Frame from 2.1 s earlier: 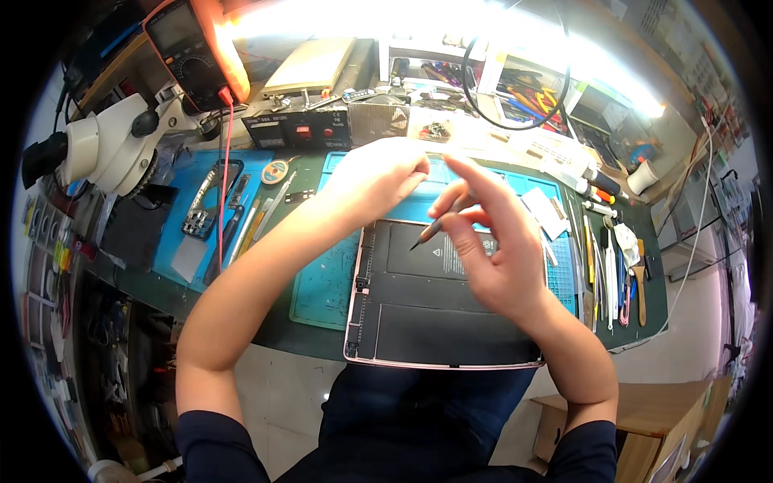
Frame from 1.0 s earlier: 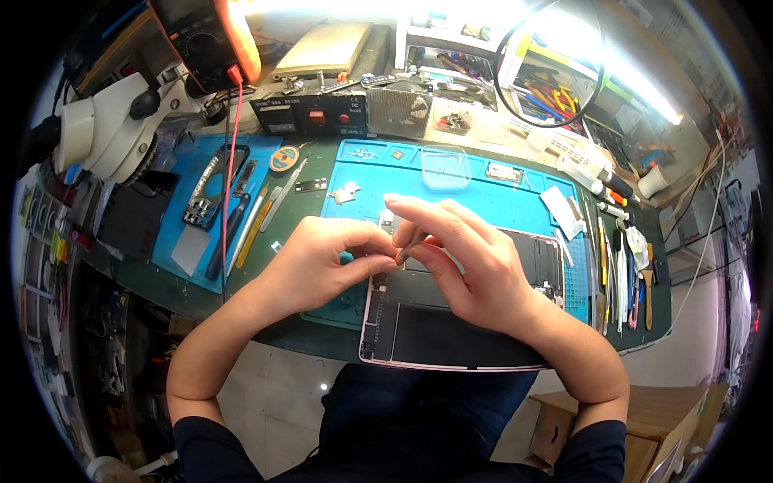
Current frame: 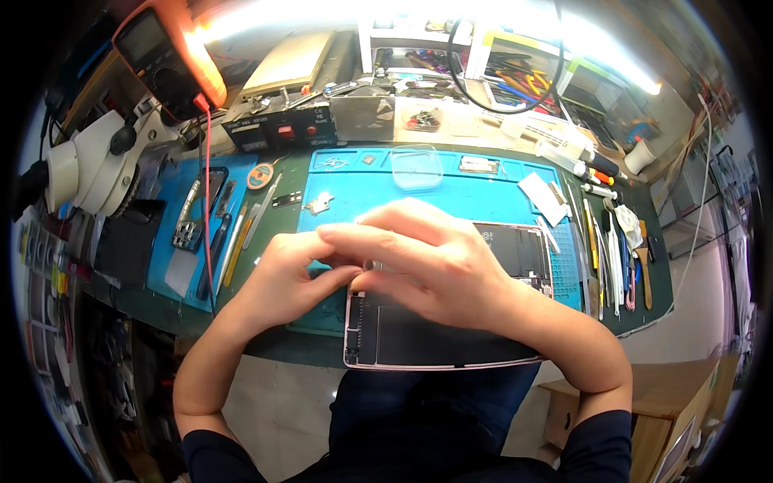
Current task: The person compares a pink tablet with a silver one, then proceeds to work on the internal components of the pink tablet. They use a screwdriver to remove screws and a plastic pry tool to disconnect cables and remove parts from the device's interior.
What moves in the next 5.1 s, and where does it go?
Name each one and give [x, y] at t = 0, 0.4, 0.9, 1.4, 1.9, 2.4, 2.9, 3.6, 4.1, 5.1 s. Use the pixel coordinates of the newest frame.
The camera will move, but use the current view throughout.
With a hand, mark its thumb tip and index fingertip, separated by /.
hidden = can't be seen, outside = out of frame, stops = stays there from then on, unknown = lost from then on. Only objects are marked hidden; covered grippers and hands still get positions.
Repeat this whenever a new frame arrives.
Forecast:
precision screwdriver with metal handle: [367, 264] hidden hidden hidden [413, 214] [386, 242] [445, 186] [377, 274] [376, 278] hidden
left hand: [356, 273]/[359, 253] [339, 269]/[336, 242] [342, 271]/[332, 201] [352, 269]/[346, 221] [360, 252]/[356, 241] [343, 265]/[348, 256] [378, 213]/[373, 205] [373, 197]/[380, 180] [355, 305]/[367, 274] [368, 296]/[368, 246]
right hand: [365, 274]/[329, 234] [343, 263]/[313, 236] [345, 265]/[306, 213] [351, 251]/[314, 199] [417, 213]/[396, 132] [390, 249]/[366, 210] [449, 191]/[448, 123] [387, 279]/[353, 232] [383, 285]/[343, 243] [364, 290]/[309, 246]

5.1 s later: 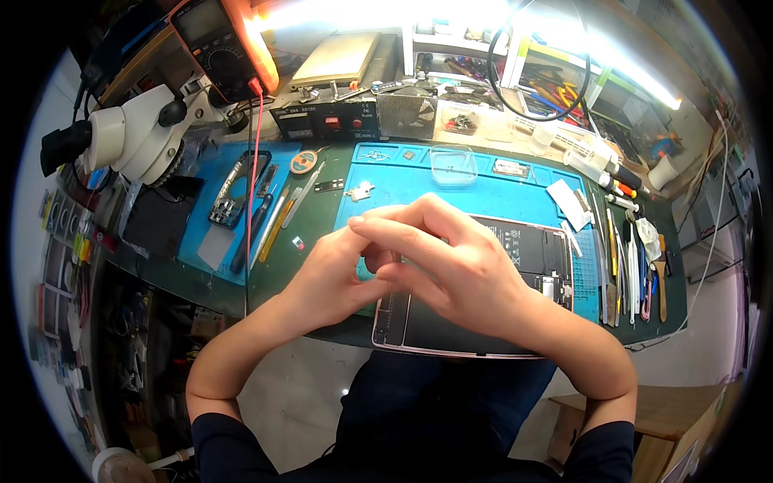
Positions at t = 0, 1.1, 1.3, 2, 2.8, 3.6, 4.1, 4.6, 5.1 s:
precision screwdriver with metal handle: hidden [459, 226] [459, 247] [436, 271] hidden hidden hidden hidden [430, 260]
left hand: [401, 280]/[407, 233] [398, 279]/[392, 269] [391, 289]/[389, 281] [392, 286]/[385, 277] [445, 165]/[452, 152] [447, 164]/[458, 149] [406, 285]/[420, 247] [416, 282]/[421, 238] [430, 292]/[436, 233]
right hand: [401, 270]/[358, 221] [457, 229]/[442, 164] [464, 247]/[447, 188] [441, 274]/[414, 227] [415, 284]/[380, 252] [415, 278]/[389, 241] [420, 278]/[395, 231] [434, 268]/[399, 218] [432, 273]/[400, 222]

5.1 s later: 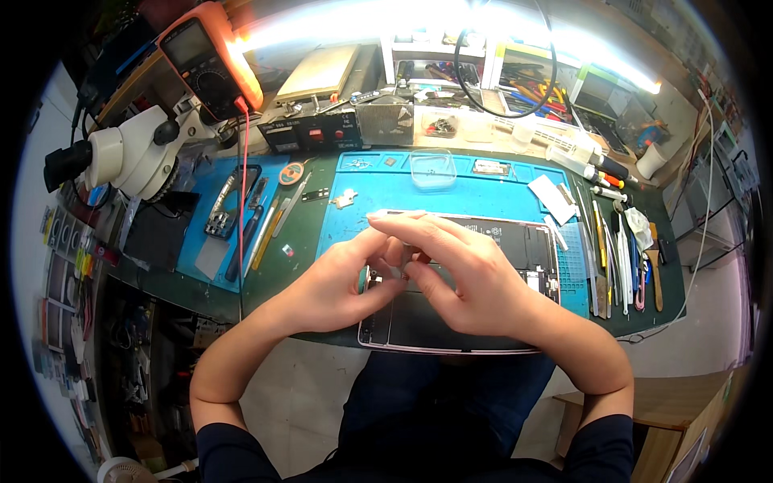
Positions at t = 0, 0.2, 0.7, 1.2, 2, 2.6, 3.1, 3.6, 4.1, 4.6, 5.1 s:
precision screwdriver with metal handle: [407, 258] [408, 254] [484, 226] [460, 259] [460, 260] hidden hidden hidden [452, 262] [453, 260] [510, 235]
left hand: [412, 291]/[415, 234] [409, 290]/[410, 243] [417, 206]/[414, 201] [431, 170]/[432, 164] [439, 290]/[437, 280] [436, 292]/[447, 281] [446, 293]/[448, 261] [440, 285]/[464, 222] [444, 299]/[464, 224] [449, 298]/[448, 259] [432, 229]/[428, 221]
right hand: [411, 272]/[375, 223] [412, 263]/[379, 215] [484, 223]/[478, 158] [465, 261]/[441, 212] [468, 263]/[439, 222] [445, 285]/[423, 247] [441, 276]/[416, 236] [452, 279]/[422, 239] [452, 275]/[418, 230] [452, 266]/[422, 220] [515, 235]/[517, 167]

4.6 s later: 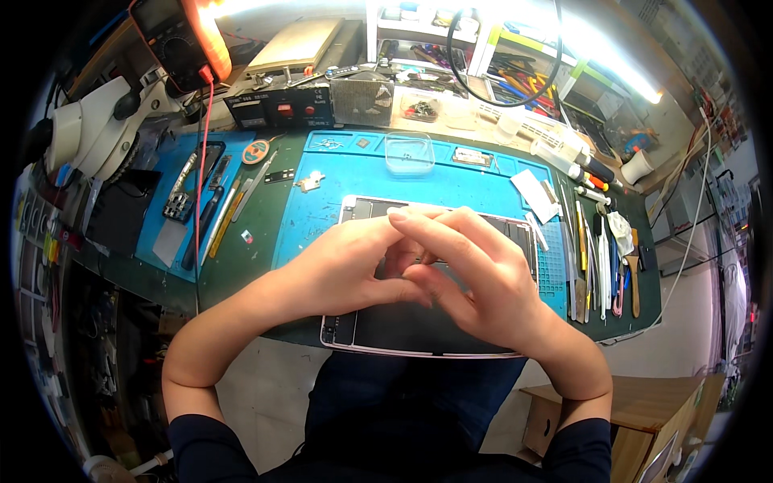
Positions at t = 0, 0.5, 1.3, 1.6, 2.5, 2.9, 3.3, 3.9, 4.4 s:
precision screwdriver with metal handle: [428, 258] [493, 234] [478, 263] [474, 275] [474, 266] [474, 263] [470, 265] [501, 250] [518, 266]
left hand: [420, 296]/[420, 253] [404, 219]/[400, 210] [398, 152]/[400, 145] [399, 152]/[405, 144] [454, 288]/[486, 223] [452, 293]/[473, 244] [459, 297]/[471, 252] [437, 271]/[432, 258] [393, 152]/[394, 145]
right hand: [425, 264]/[395, 212] [498, 234]/[508, 159] [477, 264]/[462, 213] [456, 295]/[449, 245] [466, 273]/[448, 223] [466, 276]/[451, 223] [460, 285]/[452, 223] [502, 253]/[514, 186] [514, 266]/[519, 208]

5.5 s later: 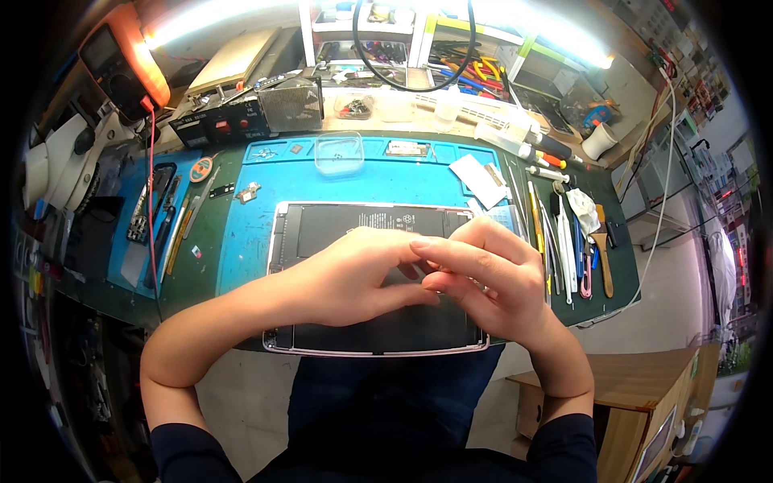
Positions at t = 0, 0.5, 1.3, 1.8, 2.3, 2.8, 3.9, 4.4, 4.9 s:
precision screwdriver with metal handle: hidden hidden [439, 260] [493, 226] [588, 194] [542, 216] [530, 233] stops
thin white-handled pry tool: [547, 246] [547, 246] [547, 246] [547, 246] [547, 246] [547, 246] [547, 246] [552, 239] [551, 296]
left hand: [429, 299]/[428, 272] [433, 293]/[432, 256] [435, 299]/[432, 251] [398, 254]/[398, 244] [342, 150]/[346, 142] [305, 158]/[329, 135] [334, 359]/[364, 289] [330, 358]/[360, 313] [359, 313]/[379, 275]
right hand: [427, 282]/[414, 242] [440, 268]/[416, 220] [439, 265]/[417, 208] [489, 235]/[518, 165] [598, 196]/[637, 157] [538, 229]/[543, 197] [574, 227]/[575, 219] [539, 225]/[545, 217] [470, 302]/[464, 291]

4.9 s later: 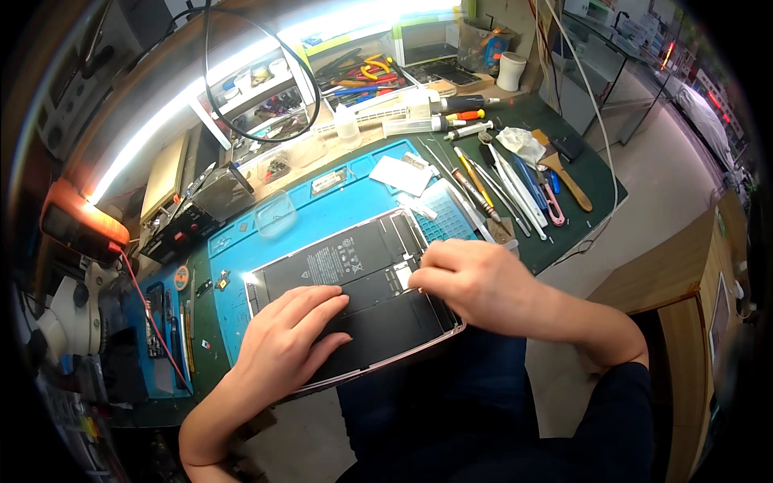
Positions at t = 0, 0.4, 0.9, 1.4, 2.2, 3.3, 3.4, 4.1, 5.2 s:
thin white-handled pry tool: [505, 246] [488, 257] [483, 259] [396, 294] [387, 285] [383, 281] [384, 280] [389, 278] hidden
left hand: [344, 340]/[342, 302] [346, 333]/[346, 296] [350, 325]/[347, 290] [367, 309]/[362, 302] [366, 306]/[364, 302] [358, 306]/[351, 287] [356, 306]/[348, 283] [360, 310]/[365, 269] [347, 309]/[356, 264]
right hand: [437, 287]/[425, 280] [416, 297]/[417, 290] [411, 300]/[412, 290] [411, 298]/[414, 289] [408, 289]/[412, 286] [398, 285]/[403, 277] [399, 285]/[404, 276] [404, 285]/[404, 277] [378, 294]/[385, 286]

